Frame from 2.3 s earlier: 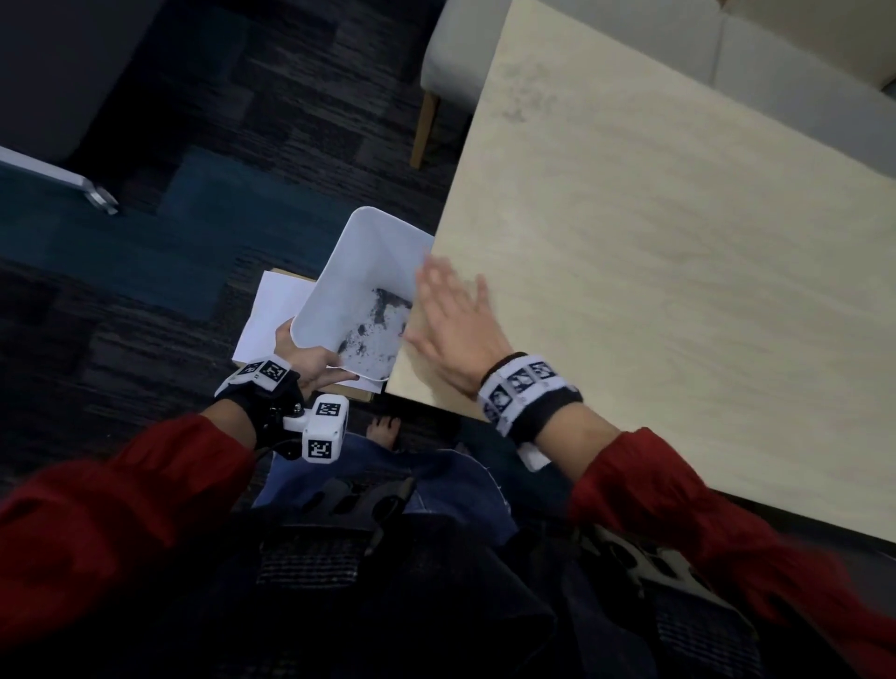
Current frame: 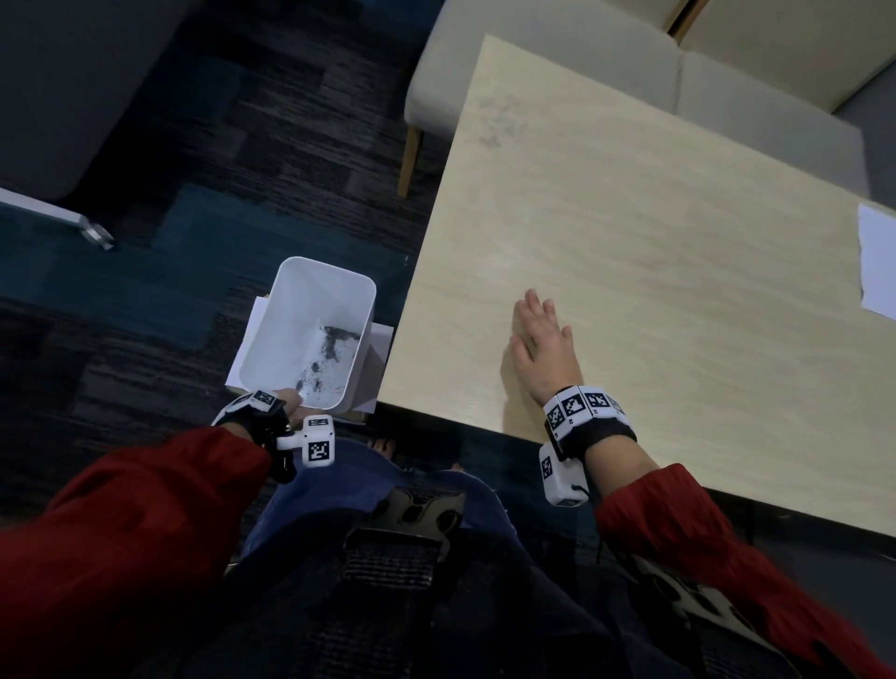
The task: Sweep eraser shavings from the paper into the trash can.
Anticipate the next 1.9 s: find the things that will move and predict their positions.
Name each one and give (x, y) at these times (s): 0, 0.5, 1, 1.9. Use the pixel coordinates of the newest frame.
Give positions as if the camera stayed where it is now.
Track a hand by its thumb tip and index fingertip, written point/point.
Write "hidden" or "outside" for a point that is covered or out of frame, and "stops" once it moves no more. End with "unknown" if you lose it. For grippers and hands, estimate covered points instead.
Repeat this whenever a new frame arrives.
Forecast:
right hand: (521, 338)/(521, 300) (522, 338)/(521, 300) (521, 339)/(521, 299) (570, 329)/(589, 297)

